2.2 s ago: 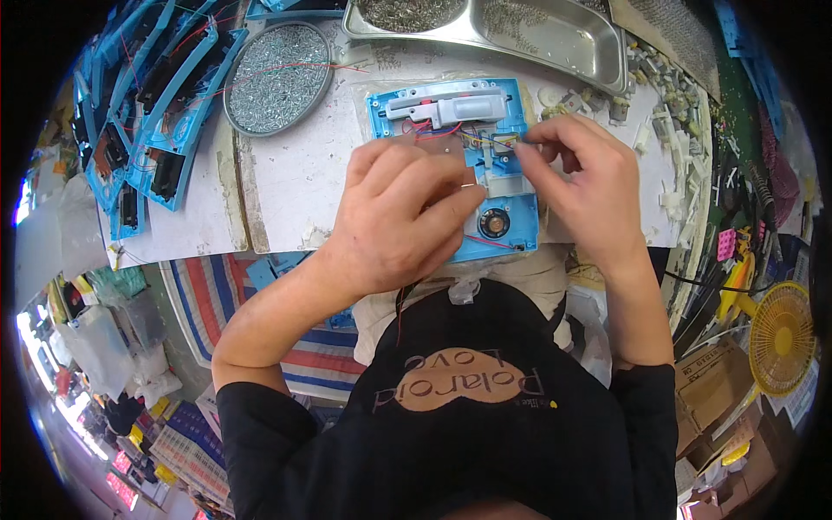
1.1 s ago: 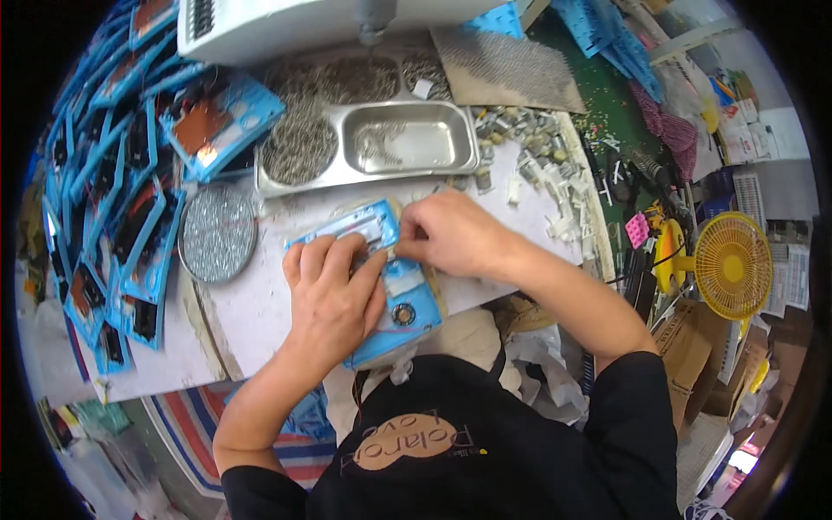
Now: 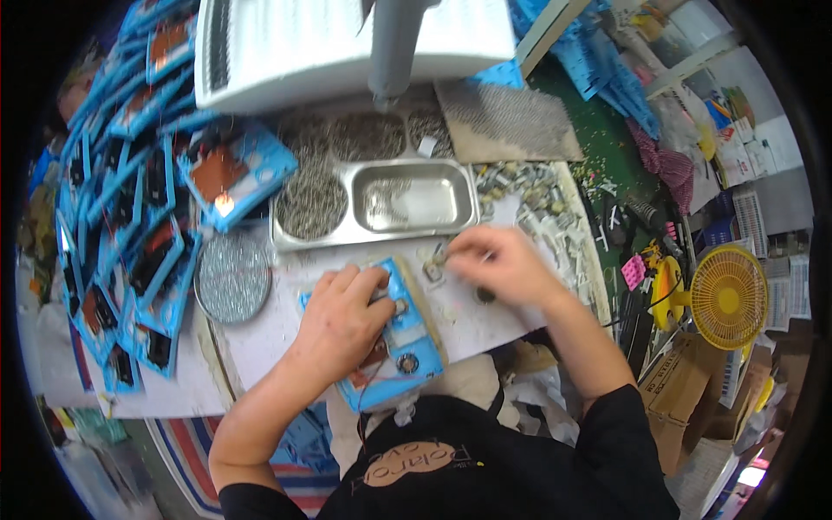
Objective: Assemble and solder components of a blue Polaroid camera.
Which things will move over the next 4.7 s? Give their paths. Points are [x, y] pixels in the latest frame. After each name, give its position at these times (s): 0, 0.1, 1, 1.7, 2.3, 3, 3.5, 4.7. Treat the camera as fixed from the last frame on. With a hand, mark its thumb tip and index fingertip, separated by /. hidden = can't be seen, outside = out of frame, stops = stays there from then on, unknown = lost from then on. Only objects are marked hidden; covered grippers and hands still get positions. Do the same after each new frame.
blue plastic back cover: hidden hidden [593, 148] [381, 331] [366, 337] stops
left hand: [377, 320]/[390, 308] [381, 315]/[393, 305] [349, 282]/[339, 227] [371, 370]/[312, 315] [362, 374]/[311, 339] [237, 273]/[231, 276] [277, 314]/[276, 316] [310, 314]/[300, 318]
right hand: [452, 263]/[455, 258] [539, 154]/[537, 155] [573, 216]/[556, 164] [447, 361]/[443, 308] [431, 358]/[404, 316] [265, 274]/[263, 270] [286, 268]/[285, 258] [419, 259]/[416, 250]

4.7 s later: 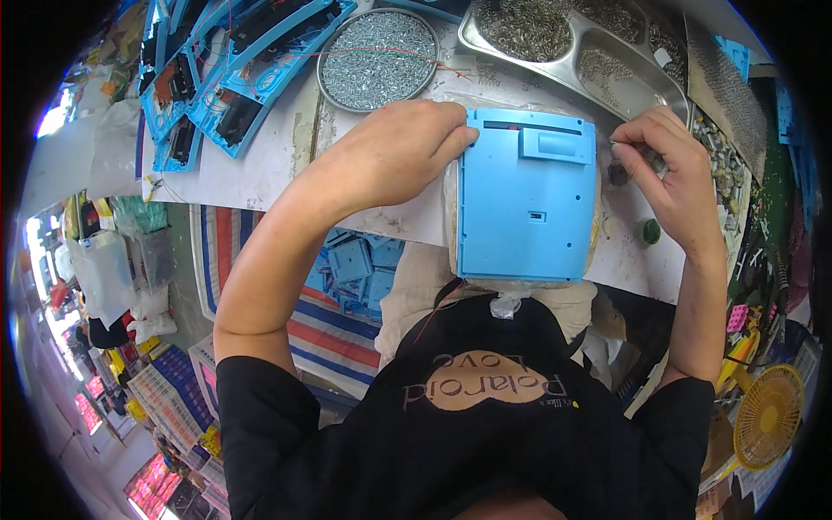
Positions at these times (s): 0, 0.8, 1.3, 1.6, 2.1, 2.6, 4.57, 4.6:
left hand: [472, 135]/[447, 138] [553, 92]/[525, 79] [577, 82]/[557, 72] [530, 268]/[527, 260] [477, 238]/[476, 224] [523, 241]/[543, 226] [522, 229]/[531, 221] [532, 246]/[543, 239]
right hand: [626, 151]/[627, 139] [643, 157]/[646, 151] [639, 180]/[645, 172] [559, 266]/[555, 239] [570, 248]/[570, 225] [578, 208]/[585, 187] [782, 356]/[810, 298] [768, 393]/[805, 342]

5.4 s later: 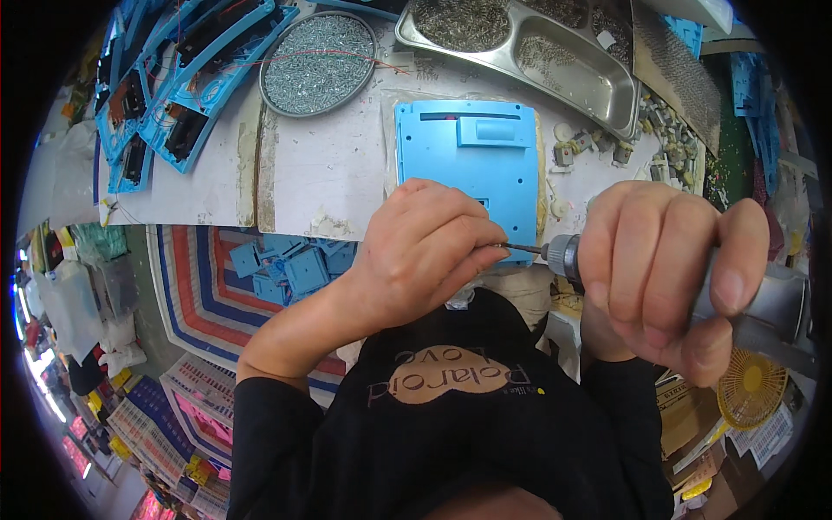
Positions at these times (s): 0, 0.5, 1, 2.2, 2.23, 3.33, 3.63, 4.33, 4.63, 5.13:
gray electric screwdriver: [718, 289] [721, 275] [717, 303] [609, 329] [606, 323] [654, 57] [661, 183] [628, 112] outside [505, 1]
left hand: [488, 254]/[495, 238] [496, 291]/[491, 268] [466, 219]/[472, 211] [488, 249]/[485, 241] [487, 250]/[486, 240] [488, 253]/[491, 238] [478, 235]/[482, 224] [412, 194]/[406, 199] [450, 225]/[422, 239] [455, 227]/[424, 243]
right hand: [698, 365]/[733, 290] [720, 343]/[731, 262] [667, 323]/[673, 264] [527, 305]/[561, 280] [525, 305]/[559, 279] [566, 64]/[565, 35] [719, 341]/[711, 225] [662, 148]/[593, 72] [449, 8]/outside [397, 32]/[385, 16]

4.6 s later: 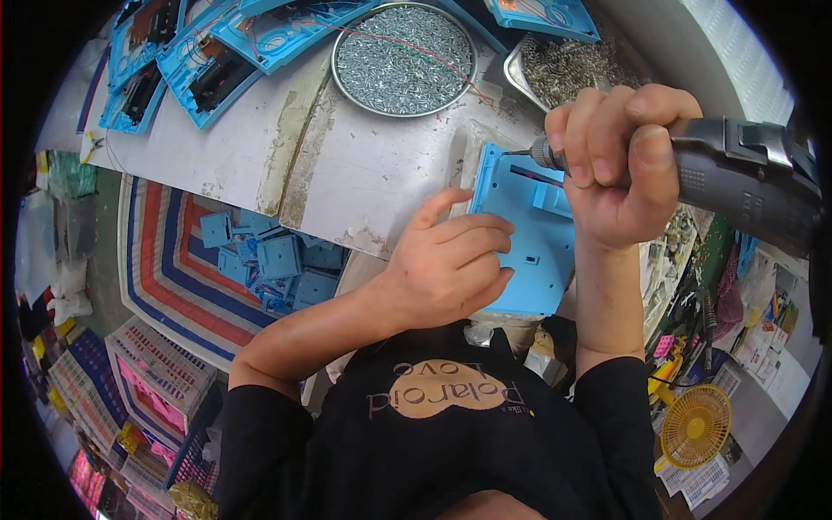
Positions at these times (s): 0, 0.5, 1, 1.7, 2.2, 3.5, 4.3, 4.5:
gray electric screwdriver: [702, 166] [682, 159] [689, 195] [698, 367] [680, 378] [668, 416] [604, 424] [557, 451]
left hand: [499, 271]/[475, 281] [499, 272]/[473, 283] [498, 268]/[477, 277] [484, 259]/[494, 253] [432, 125]/[429, 107] [433, 163]/[437, 146] [453, 312]/[499, 272] [455, 308]/[495, 270]
right hand: [656, 147]/[633, 102] [611, 136]/[594, 102] [576, 151]/[587, 139] [669, 406]/[669, 336] [650, 396]/[648, 333] [638, 445]/[646, 382] [504, 427]/[532, 384] [461, 413]/[488, 387]

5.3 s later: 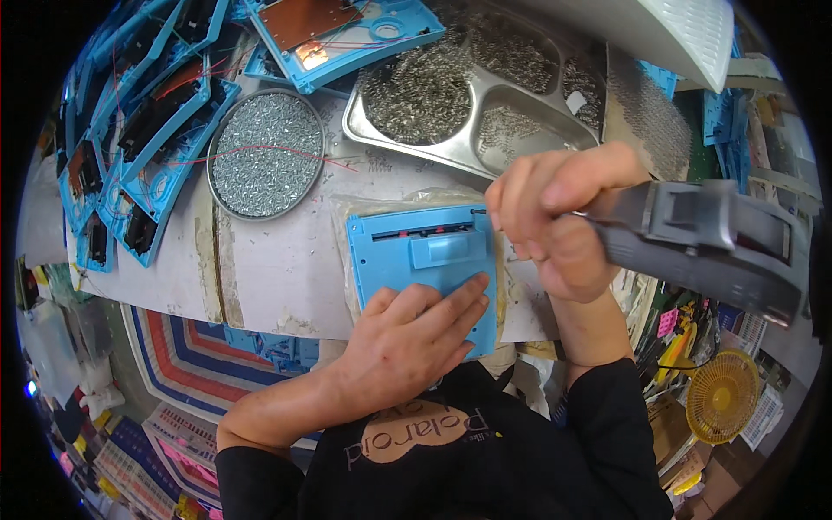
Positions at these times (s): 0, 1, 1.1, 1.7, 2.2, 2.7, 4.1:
gray electric screwdriver: [657, 234] [685, 204] [671, 187] [699, 263] [658, 232] [704, 316] [640, 215]
left hand: [455, 348]/[477, 303] [432, 283]/[443, 234] [434, 286]/[444, 237] [253, 168]/[247, 167] [363, 229]/[357, 206] [451, 268]/[442, 255] [441, 263]/[457, 233]
right hand: [548, 244]/[549, 191] [702, 347]/[703, 272] [694, 346]/[696, 268] [692, 355]/[700, 275] [658, 342]/[645, 230] [703, 411]/[717, 321] [478, 214]/[509, 181]

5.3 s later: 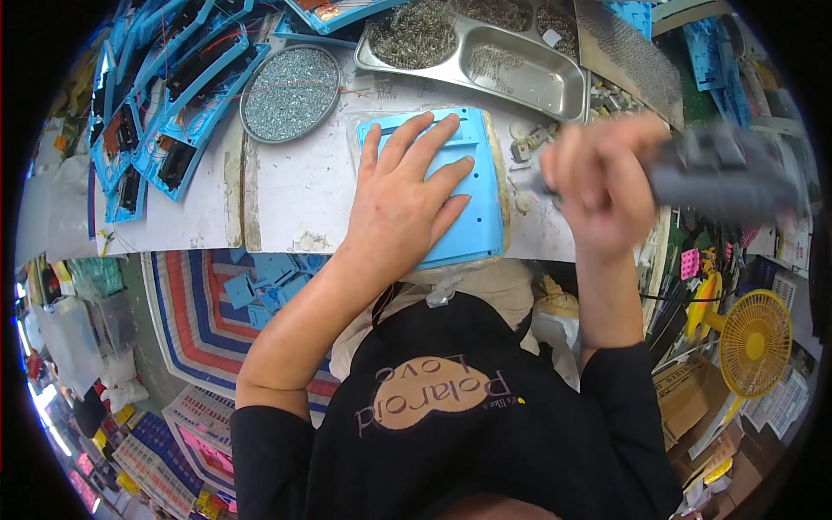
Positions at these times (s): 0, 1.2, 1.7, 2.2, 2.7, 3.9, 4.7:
blue housing with circuit board and speaker: [433, 190] [297, 325] hidden hidden hidden hidden hidden
blue plastic back cover: [439, 190] [296, 324] hidden hidden hidden hidden hidden
gray electric screwdriver: [682, 175] [713, 15] hidden hidden hidden hidden hidden
blue housing with circuit board and loose wires: [341, 10] [341, 10] [312, 5] [452, 192] [434, 183] stops
left hand: [458, 196]/[467, 163] [285, 332]/[280, 343] [271, 229]/[278, 213] [413, 244]/[411, 175] [394, 225]/[381, 167] [472, 218]/[473, 176] [413, 270]/[418, 258]
right hand: [586, 148]/[578, 146] [640, 53]/[711, 40] [351, 40]/[321, 33] [553, 152]/[496, 134] [477, 148]/[488, 111] [571, 196]/[574, 191] [456, 259]/[443, 234]

